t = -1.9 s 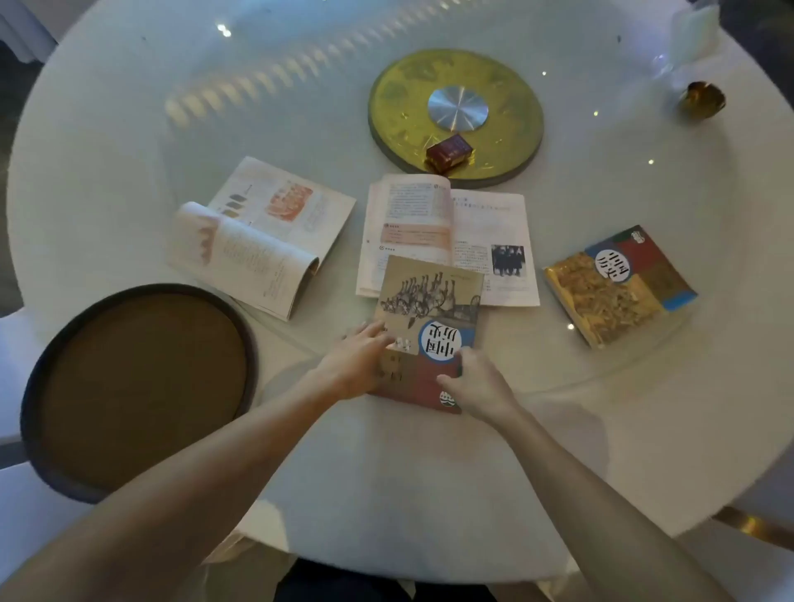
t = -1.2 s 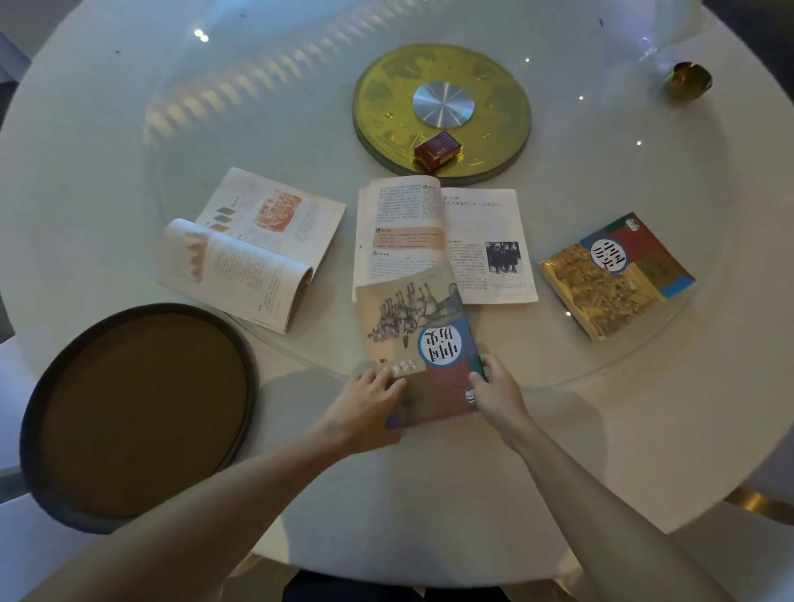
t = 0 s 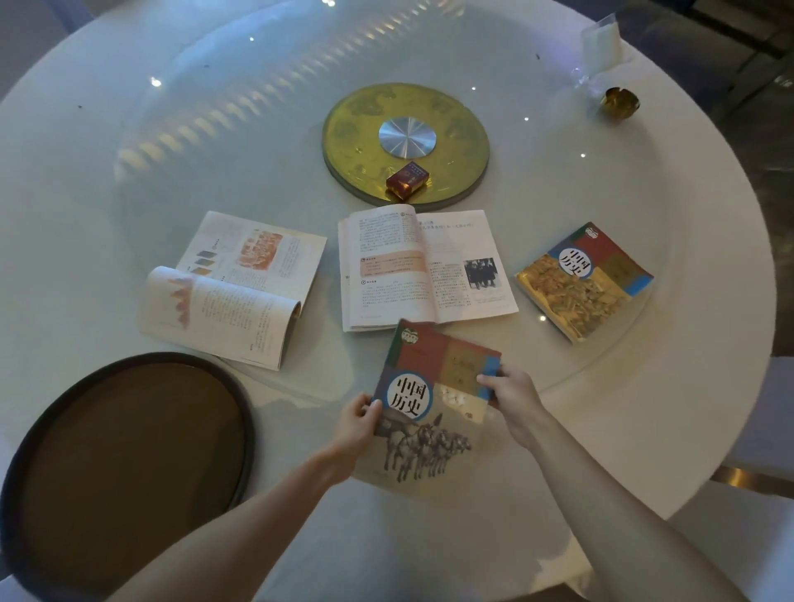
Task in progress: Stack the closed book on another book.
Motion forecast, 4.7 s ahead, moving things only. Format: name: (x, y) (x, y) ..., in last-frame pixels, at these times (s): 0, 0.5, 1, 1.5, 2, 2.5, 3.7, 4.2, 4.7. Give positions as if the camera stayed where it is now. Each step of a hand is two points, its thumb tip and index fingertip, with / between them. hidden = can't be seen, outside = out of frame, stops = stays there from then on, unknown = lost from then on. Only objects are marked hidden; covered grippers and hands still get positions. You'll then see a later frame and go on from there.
world history book with ship cover: (427, 268) (427, 268) (427, 260) (444, 248) (449, 246) (452, 238) (428, 393) (425, 401) (424, 359)
left hand: (380, 402)/(386, 414) (384, 410)/(377, 419) (370, 301)/(340, 301) (411, 267)/(402, 273) (424, 247)/(403, 256) (429, 241)/(428, 240) (389, 424)/(371, 409) (389, 408)/(382, 404) (388, 359)/(384, 354)
right hand: (479, 378)/(472, 367) (462, 339)/(463, 333) (495, 290)/(500, 279) (493, 281)/(492, 289) (493, 259)/(480, 276) (494, 249)/(478, 272) (472, 404)/(473, 413) (468, 396)/(474, 403) (470, 353)/(476, 358)

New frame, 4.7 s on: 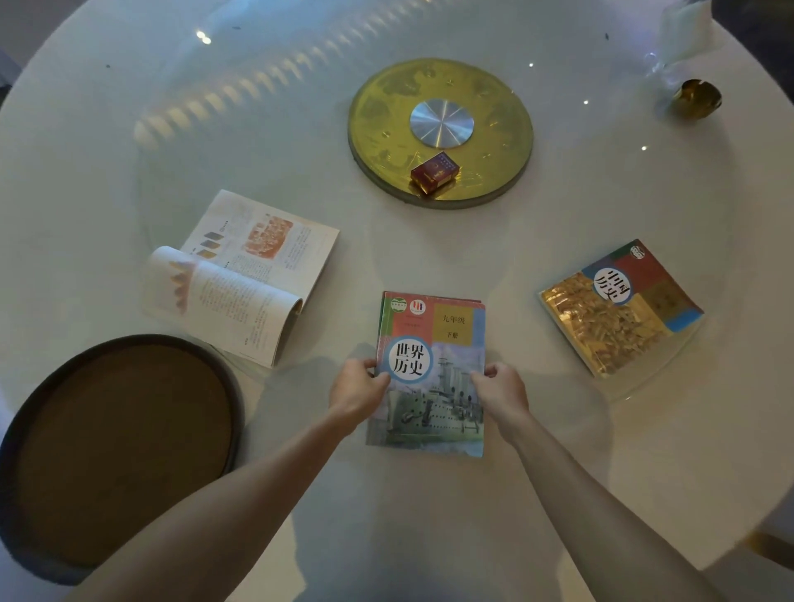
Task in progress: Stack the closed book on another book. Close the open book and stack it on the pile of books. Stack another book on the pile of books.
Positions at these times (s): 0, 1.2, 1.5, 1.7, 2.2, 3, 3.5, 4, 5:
world history book with ship cover: (428, 371) (458, 326) (458, 326) (458, 326) (458, 326) (458, 326) hidden hidden hidden
world history book with plain beige cover: (242, 278) (247, 274) (247, 272) (252, 279) (284, 318) (385, 313) (431, 347) (429, 344) (423, 333)
left hand: (386, 373)/(384, 364) (219, 315)/(183, 297) (215, 319)/(179, 310) (209, 313)/(187, 311) (261, 337)/(268, 341) (353, 327)/(358, 311) (395, 349)/(389, 333) (388, 344)/(389, 338) (502, 311)/(498, 295)
right hand: (476, 376)/(482, 383) (298, 324)/(271, 282) (277, 308)/(264, 285) (290, 316)/(266, 300) (297, 361)/(290, 354) (423, 335)/(413, 328) (469, 366)/(466, 370) (475, 365)/(477, 364) (577, 348)/(578, 346)

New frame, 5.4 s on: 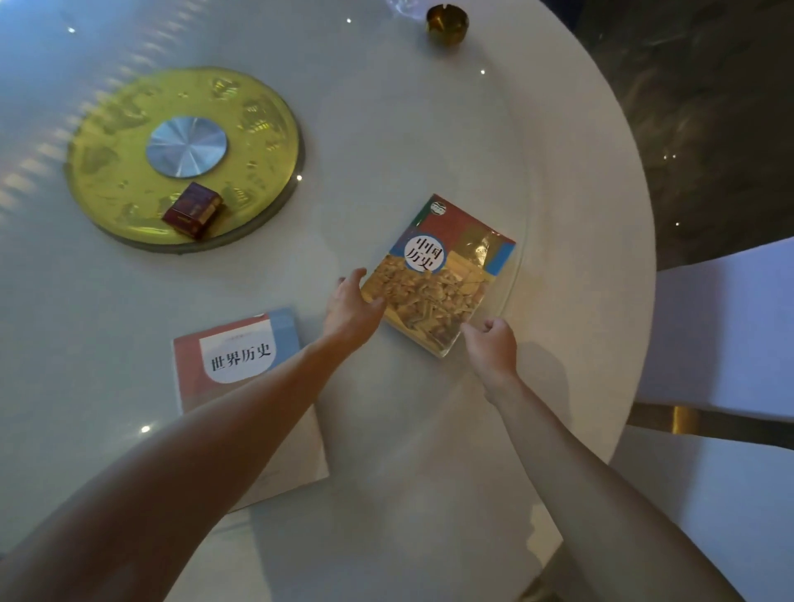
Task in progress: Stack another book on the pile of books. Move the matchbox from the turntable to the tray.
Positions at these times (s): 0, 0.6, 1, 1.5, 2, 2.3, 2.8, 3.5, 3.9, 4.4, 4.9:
Chinese history book with golden relief cover: (437, 274) (431, 290) (412, 322) (296, 375) (264, 401) (260, 402) (254, 406) stops
small red matchbox: (192, 210) (192, 210) (192, 210) (192, 210) (192, 210) (192, 210) (192, 210) (192, 210) (192, 210) (198, 207) (199, 262)
left hand: (383, 295)/(362, 269) (385, 307)/(371, 305) (364, 334)/(356, 332) (230, 426)/(217, 433) (207, 465)/(197, 469) (193, 452)/(194, 436) (192, 450)/(204, 436) (177, 394)/(159, 388) (181, 258)/(157, 236) (204, 231)/(178, 217) (188, 290)/(177, 257)
right hand: (463, 326)/(471, 326) (458, 320)/(462, 328) (441, 349)/(440, 352) (323, 386)/(327, 375) (299, 407)/(309, 395) (302, 402)/(313, 400) (295, 410)/(295, 420) (297, 375)/(312, 369) (236, 260)/(240, 231) (234, 234)/(234, 205) (219, 274)/(207, 250)

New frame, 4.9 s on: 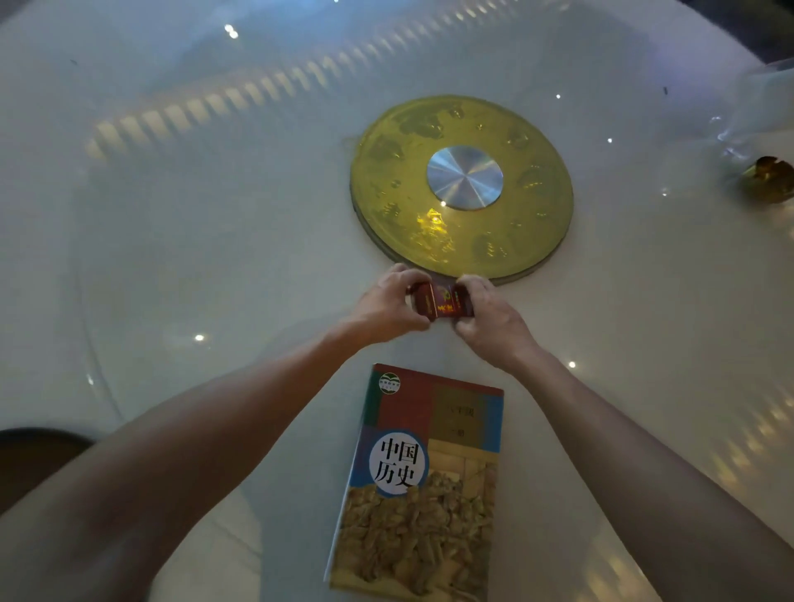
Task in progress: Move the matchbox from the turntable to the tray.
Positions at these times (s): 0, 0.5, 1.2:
small red matchbox: (442, 300) (345, 373) (46, 552)
left hand: (424, 326)/(426, 284) (321, 409)/(320, 345) (1, 575)/outside
right hand: (456, 324)/(455, 293) (360, 405)/(353, 358) outside/(80, 555)

